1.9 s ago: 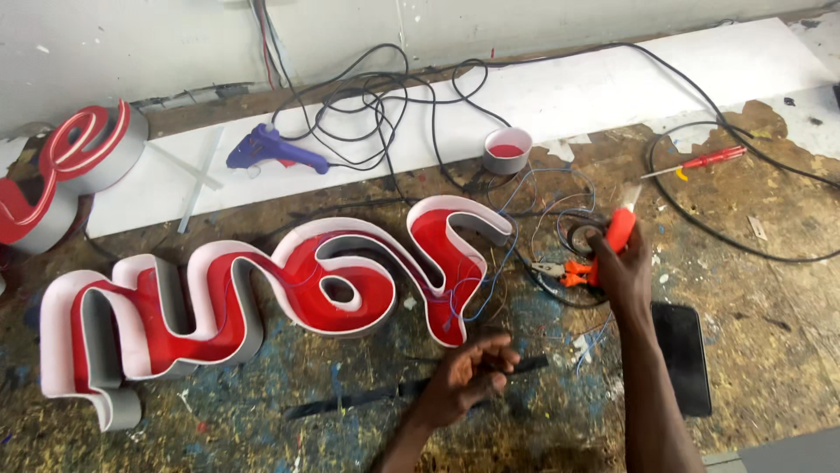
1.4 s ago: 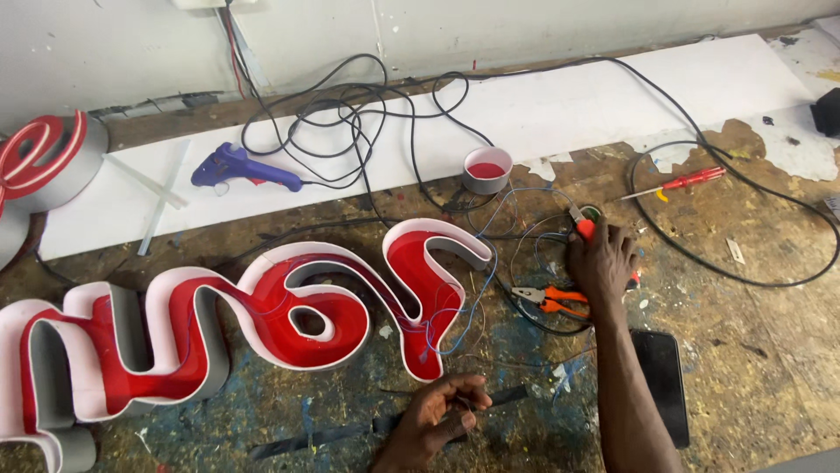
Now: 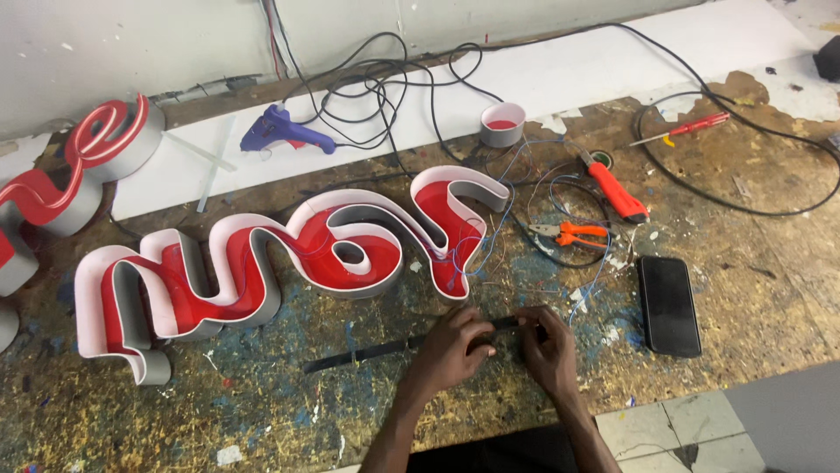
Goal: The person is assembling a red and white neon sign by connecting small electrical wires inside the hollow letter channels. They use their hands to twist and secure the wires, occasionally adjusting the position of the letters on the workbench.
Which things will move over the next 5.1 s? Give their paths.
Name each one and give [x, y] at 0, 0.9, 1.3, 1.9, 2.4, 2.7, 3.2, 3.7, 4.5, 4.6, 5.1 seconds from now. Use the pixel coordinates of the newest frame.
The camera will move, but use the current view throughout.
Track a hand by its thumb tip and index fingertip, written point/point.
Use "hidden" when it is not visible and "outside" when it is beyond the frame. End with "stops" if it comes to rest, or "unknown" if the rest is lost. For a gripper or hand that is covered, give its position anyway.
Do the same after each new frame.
short piece of black tape: hidden hidden hidden [476, 343] [488, 355] [496, 340] [521, 228] [506, 236] [476, 229] [474, 228] [479, 243]
thin blue and white wires: [482, 256] [482, 256] [482, 256] [482, 256] [482, 256] [482, 256] [493, 232] [486, 227] [478, 224] stops
left hand: [493, 353]/[491, 331] [490, 348]/[489, 342] [488, 349]/[488, 351] [474, 335]/[476, 340] [484, 339]/[486, 345] [483, 323]/[486, 326] [502, 245]/[494, 235] [482, 236]/[484, 236] [462, 227]/[467, 221] [465, 228]/[466, 219] [469, 234]/[466, 215]
right hand: [524, 319]/[515, 317] [520, 323]/[511, 319] [519, 324]/[511, 319] [513, 328]/[507, 323] [500, 331]/[472, 335] [489, 329]/[486, 336] [526, 216]/[522, 217] [504, 229]/[499, 231] [478, 227]/[473, 229] [479, 228]/[473, 230] [478, 234]/[472, 234]

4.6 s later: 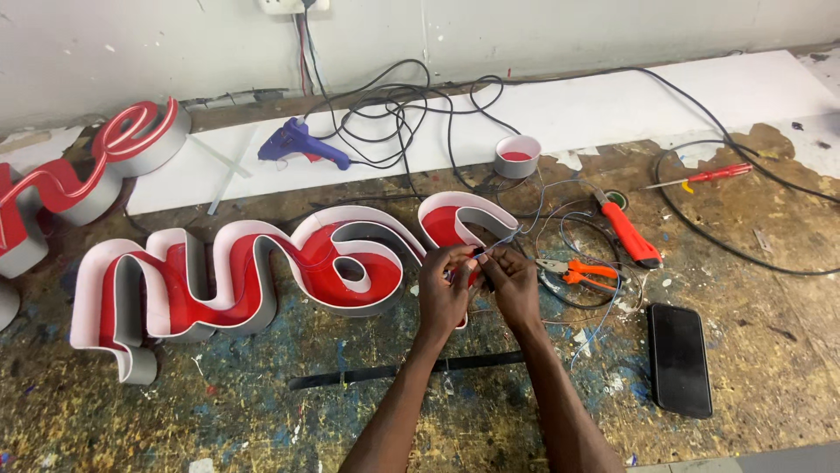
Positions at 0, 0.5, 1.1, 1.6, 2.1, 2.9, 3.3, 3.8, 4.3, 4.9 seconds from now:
short piece of black tape: [480, 258] [484, 272] [485, 269] [483, 273] [489, 282] [481, 281] [481, 281] [484, 283] [490, 282] [494, 261]
thin blue and white wires: [484, 251] [482, 257] [484, 259] [478, 263] [483, 268] [480, 271] [480, 270] [485, 268] [487, 271] [496, 269]
left hand: [470, 256]/[473, 247] [474, 262]/[472, 243] [474, 263]/[478, 257] [468, 262]/[472, 261] [477, 267]/[481, 265] [470, 271]/[480, 267] [471, 270]/[480, 267] [477, 277]/[489, 271] [479, 285]/[484, 284] [485, 279]/[493, 280]
right hand: [485, 257]/[479, 258] [484, 264]/[478, 263] [486, 265]/[478, 267] [494, 274]/[484, 264] [495, 269]/[484, 265] [488, 269]/[481, 272] [489, 267]/[481, 272] [499, 268]/[495, 254] [501, 279]/[497, 254] [503, 270]/[505, 256]

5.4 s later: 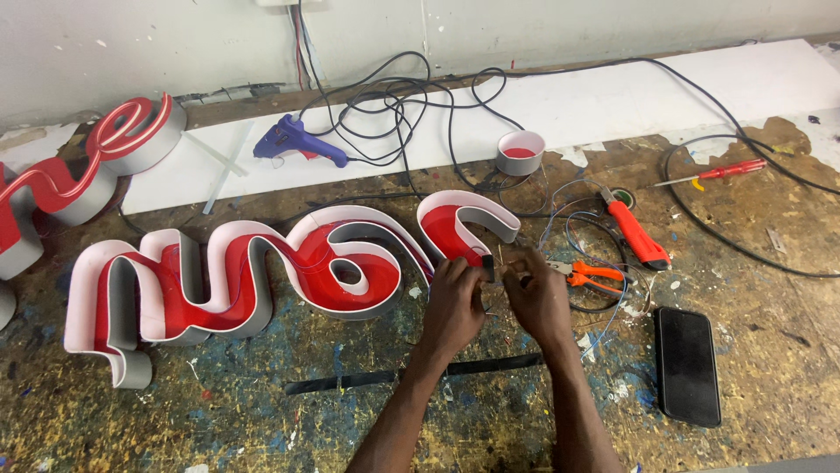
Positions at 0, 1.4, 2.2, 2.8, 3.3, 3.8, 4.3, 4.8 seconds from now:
short piece of black tape: [488, 267] [483, 292] [481, 294] [483, 297] [481, 284] [484, 279] stops
thin blue and white wires: [491, 269] [482, 278] [476, 278] [482, 279] [482, 274] stops
left hand: [479, 283]/[485, 285] [472, 284]/[479, 292] [465, 275]/[484, 279] [469, 269]/[481, 280] [475, 274]/[486, 286] [477, 282]/[476, 296] stops
right hand: [508, 273]/[505, 256] [493, 281]/[481, 281] [487, 283]/[475, 285] [493, 288]/[482, 292] [495, 275]/[482, 271] [498, 272]/[485, 265] stops

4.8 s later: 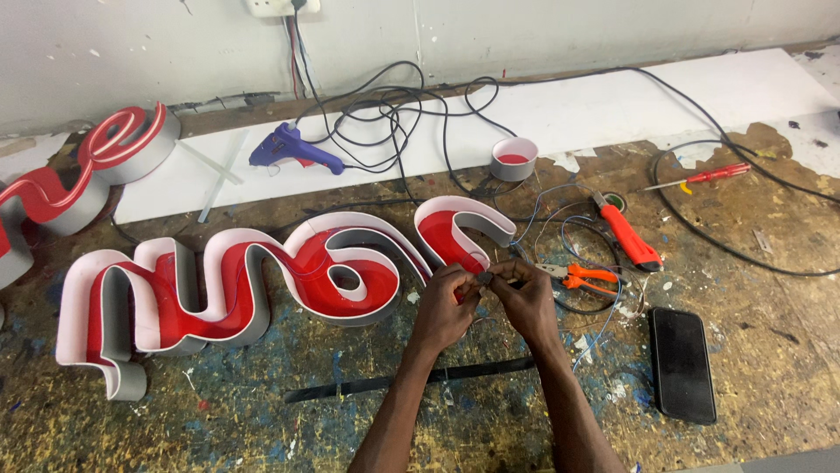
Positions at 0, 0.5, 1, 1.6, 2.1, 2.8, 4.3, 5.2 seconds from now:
short piece of black tape: [484, 277] [489, 264] [481, 261] [486, 262] [483, 278] [481, 283] [482, 282] [487, 274]
right hand: [489, 273]/[486, 270] [489, 274]/[501, 258] [484, 276]/[480, 270] [490, 276]/[478, 279] [488, 275]/[482, 277] [500, 287]/[487, 268] [486, 280]/[484, 279] [491, 275]/[484, 280]

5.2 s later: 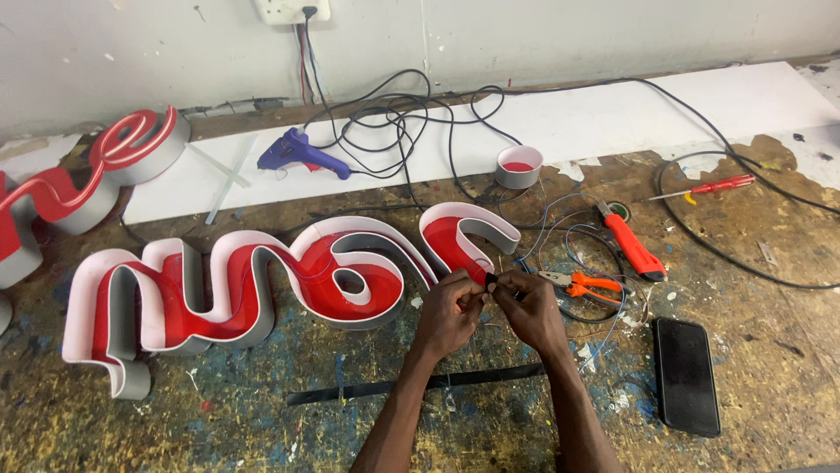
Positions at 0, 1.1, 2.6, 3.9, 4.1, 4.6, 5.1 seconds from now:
short piece of black tape: [491, 280] [484, 268] [488, 297] [489, 279] [490, 279] [482, 274] [481, 279]
left hand: [486, 294]/[483, 305] [473, 276]/[482, 294] [474, 286]/[485, 287] [475, 290]/[485, 291] [475, 294]/[484, 294] [475, 282]/[481, 289] [475, 285]/[476, 308]
right hand: [495, 281]/[488, 286] [488, 284]/[478, 286] [491, 290]/[480, 284] [496, 283]/[493, 288] [496, 283]/[491, 288] [494, 287]/[495, 260] [484, 288]/[475, 289]

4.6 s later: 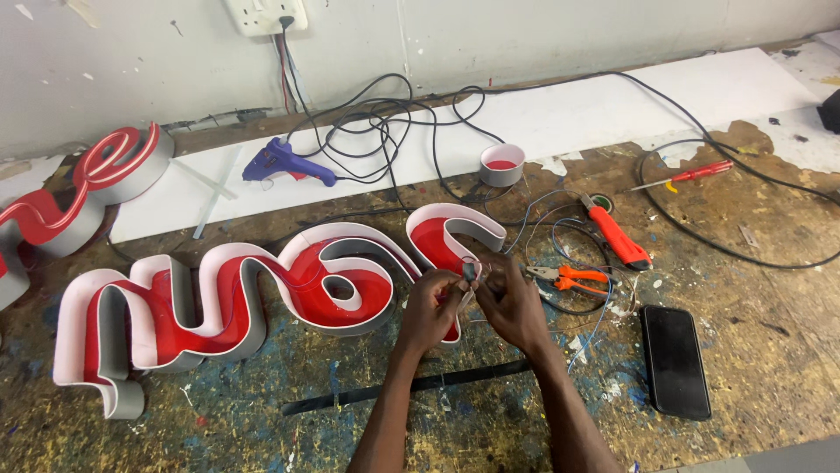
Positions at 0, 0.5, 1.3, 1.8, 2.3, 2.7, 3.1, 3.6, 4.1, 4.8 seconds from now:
short piece of black tape: [469, 272] [467, 277] [469, 303] [471, 294] [467, 290] [471, 283] [471, 281] [465, 279] [463, 283] [466, 286]
left hand: [462, 280]/[468, 287] [461, 283]/[463, 306] [459, 291]/[473, 287] [463, 285]/[470, 292] [459, 284]/[467, 296] [465, 288]/[470, 296] [468, 289]/[470, 293] [460, 281]/[465, 286] [457, 277]/[461, 276] [462, 285]/[464, 274]
right hand: [480, 284]/[480, 257] [470, 285]/[461, 287] [478, 290]/[470, 300] [485, 287]/[479, 280] [473, 285]/[467, 289] [480, 283]/[475, 286] [475, 283]/[470, 281] [472, 285]/[467, 281] [469, 285]/[465, 284] [472, 286]/[467, 289]

